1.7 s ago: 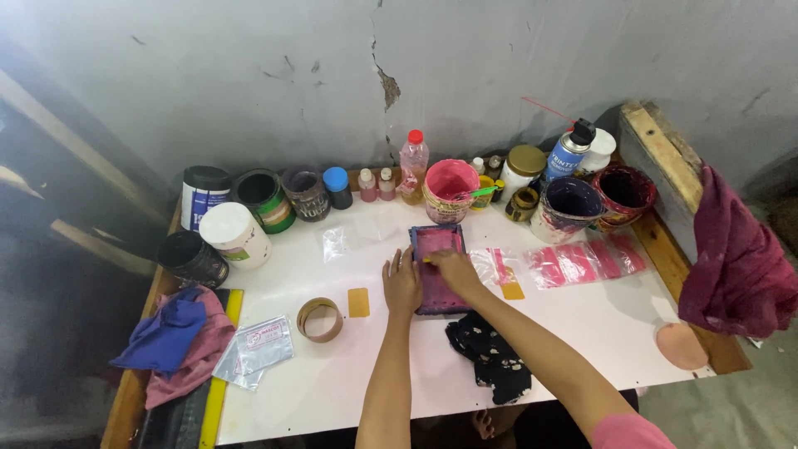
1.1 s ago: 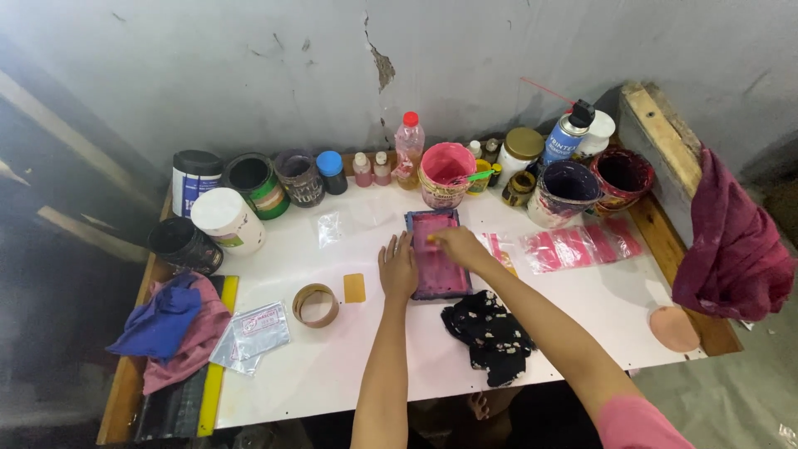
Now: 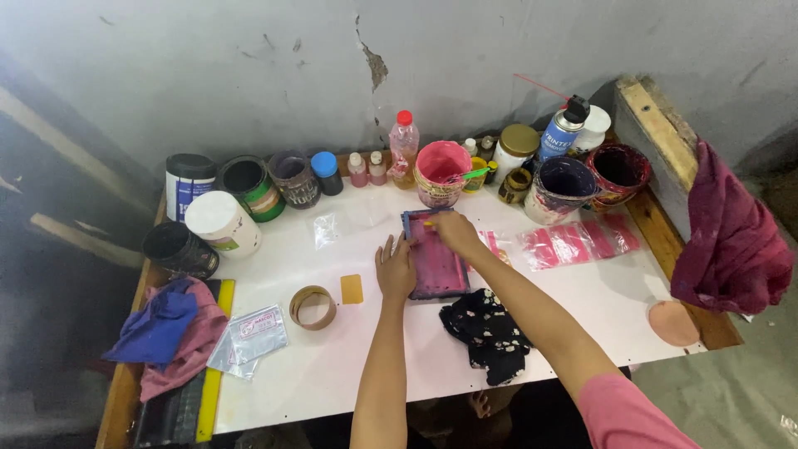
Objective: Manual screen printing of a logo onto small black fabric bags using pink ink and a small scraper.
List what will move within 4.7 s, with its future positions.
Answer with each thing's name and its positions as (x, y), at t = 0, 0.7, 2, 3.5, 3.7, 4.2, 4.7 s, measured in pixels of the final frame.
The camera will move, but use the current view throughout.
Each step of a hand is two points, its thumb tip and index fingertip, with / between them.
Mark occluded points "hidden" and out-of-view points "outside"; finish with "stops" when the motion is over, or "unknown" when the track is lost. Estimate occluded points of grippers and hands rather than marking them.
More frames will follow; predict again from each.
small yellow scraper: (429, 223) (446, 270) (495, 294) (609, 322) stops
left hand: (407, 252)/(415, 243) (408, 252)/(415, 244) (410, 251)/(416, 243) (422, 283)/(413, 295) (420, 281)/(413, 296) (416, 281)/(412, 294) (411, 281)/(409, 294)
right hand: (430, 226)/(424, 225) (440, 269)/(433, 268) (463, 275)/(450, 282) (499, 279)/(513, 263) stops

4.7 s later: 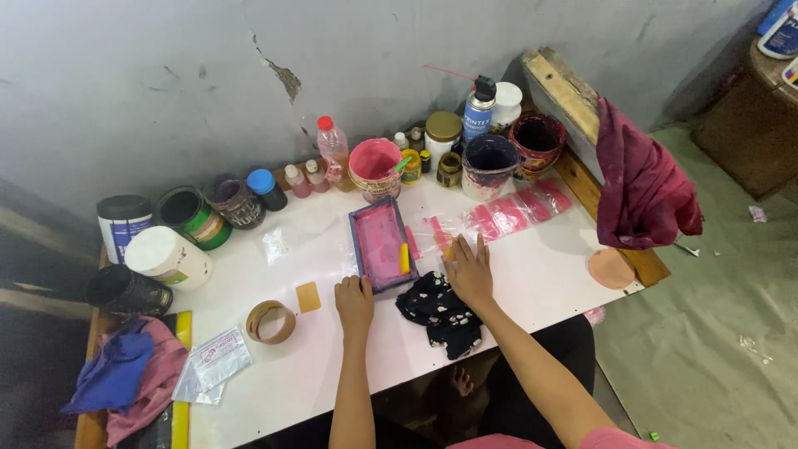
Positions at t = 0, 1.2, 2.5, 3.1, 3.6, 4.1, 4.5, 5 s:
small screen printing frame with pink ink: (383, 246) (362, 260) (368, 254) (358, 255) (364, 256) stops
black cloth with white pattern: (440, 313) (440, 313) (440, 313) (440, 313) (440, 313) (440, 313) (440, 313) (438, 330)
left hand: (362, 276)/(363, 289) (343, 289)/(341, 301) (346, 284)/(346, 297) (339, 285)/(337, 299) (344, 285)/(343, 298) (347, 287)/(343, 300) (346, 288)/(341, 301) (354, 308)/(355, 314)
right hand: (443, 258)/(455, 242) (444, 258)/(463, 238) (446, 257)/(463, 239) (446, 256)/(463, 238) (446, 257)/(462, 239) (447, 257)/(462, 239) (448, 257)/(462, 240) (437, 313)/(428, 307)

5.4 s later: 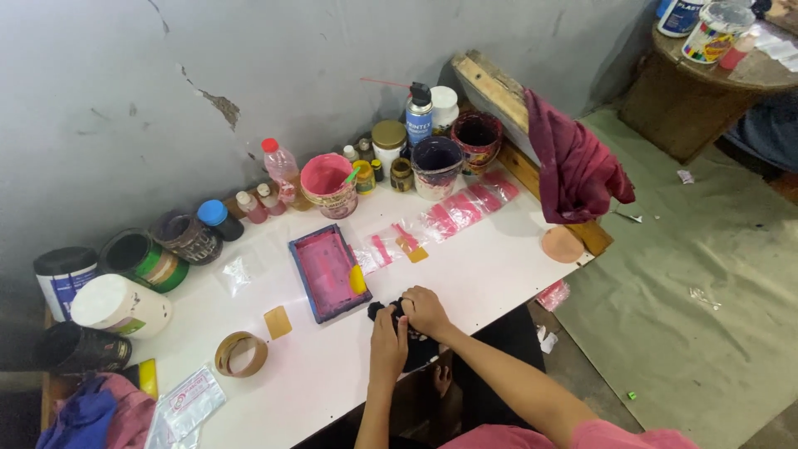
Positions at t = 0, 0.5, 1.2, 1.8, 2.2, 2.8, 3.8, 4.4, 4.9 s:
small yellow scraper: (358, 279) (358, 279) (358, 279) (358, 279) (358, 279) (358, 279) (358, 279) (353, 280) (334, 273)
black cloth with white pattern: (407, 334) (409, 348) (409, 341) (404, 343) (409, 345) (400, 337) (427, 320) stops
left hand: (403, 318)/(396, 308) (386, 309)/(392, 316) (390, 312)/(394, 323) (381, 313)/(384, 308) (394, 314)/(399, 327) (375, 306)/(387, 318) (361, 304)/(297, 289) (359, 300)/(305, 288) (360, 299)/(304, 292)
right hand: (407, 302)/(414, 310) (398, 319)/(404, 322) (398, 317)/(398, 314) (392, 310)/(391, 310) (393, 317)/(388, 291) (391, 353)/(386, 311) (382, 276)/(361, 272) (365, 279)/(354, 281) (337, 273)/(335, 273)

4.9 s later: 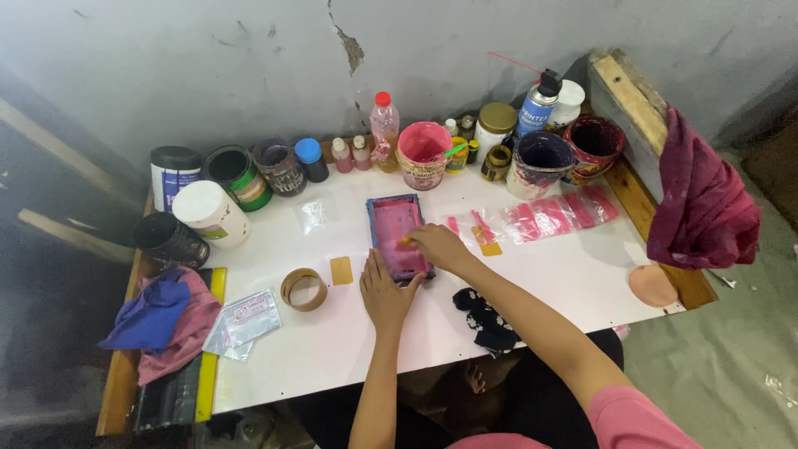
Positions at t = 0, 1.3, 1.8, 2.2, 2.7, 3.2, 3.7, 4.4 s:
small yellow scraper: (407, 242) (397, 215) (403, 248) (409, 224) (398, 228) (387, 232) (399, 209) (394, 206)
right hand: (409, 243)/(406, 243) (403, 218)/(401, 216) (407, 253)/(407, 249) (406, 228)/(412, 228) (381, 236)/(388, 238) (389, 238)/(394, 238) (399, 217)/(407, 218) (391, 206)/(401, 212)

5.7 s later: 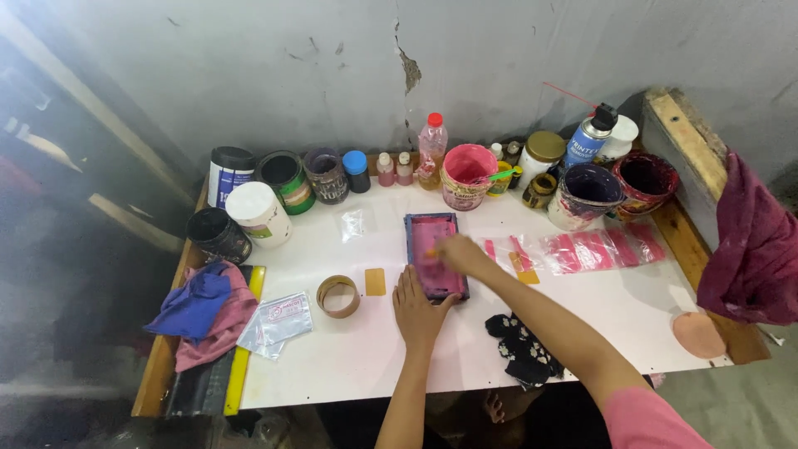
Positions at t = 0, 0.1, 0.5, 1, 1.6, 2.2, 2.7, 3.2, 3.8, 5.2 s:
small yellow scraper: (431, 253) (433, 228) (434, 231) (438, 265) (441, 255) hidden hidden (425, 221) (425, 254) (427, 257)
right hand: (441, 258)/(438, 257) (439, 233)/(436, 236) (443, 230)/(442, 235) (444, 270)/(446, 271) (437, 258)/(449, 258) (419, 244)/(422, 248) (430, 227)/(432, 233) (433, 223)/(434, 224) (427, 261)/(427, 256) (431, 263)/(431, 257)

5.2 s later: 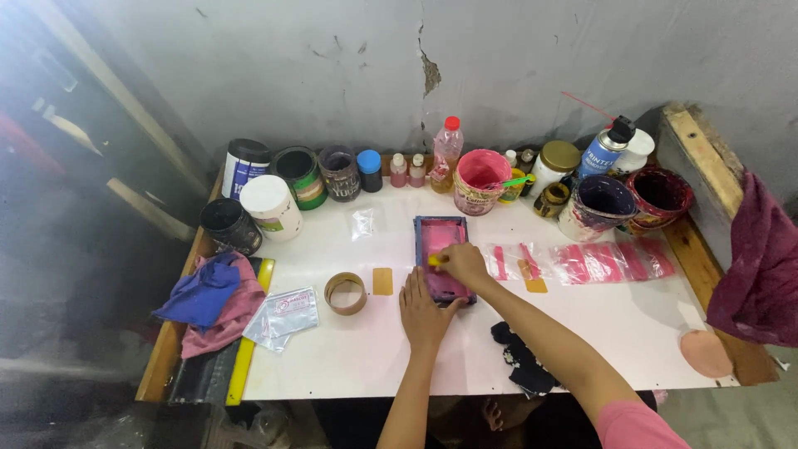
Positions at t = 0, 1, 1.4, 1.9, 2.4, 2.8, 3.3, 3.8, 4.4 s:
small yellow scraper: (435, 261) (437, 234) (436, 271) (438, 232) (427, 240) (432, 280) (431, 280) (439, 291) (443, 225)
left hand: (466, 300)/(420, 270) (468, 300)/(419, 270) (465, 300)/(419, 271) (468, 301)/(420, 270) (469, 299)/(419, 270) (461, 302)/(420, 270) (423, 255)/(425, 242) stops
right hand: (439, 267)/(439, 260) (440, 239)/(435, 233) (441, 274)/(436, 274) (439, 234)/(439, 236) (428, 243)/(423, 241) (435, 281)/(432, 284) (438, 279)/(432, 282) (443, 290)/(438, 289) (444, 229)/(442, 230)

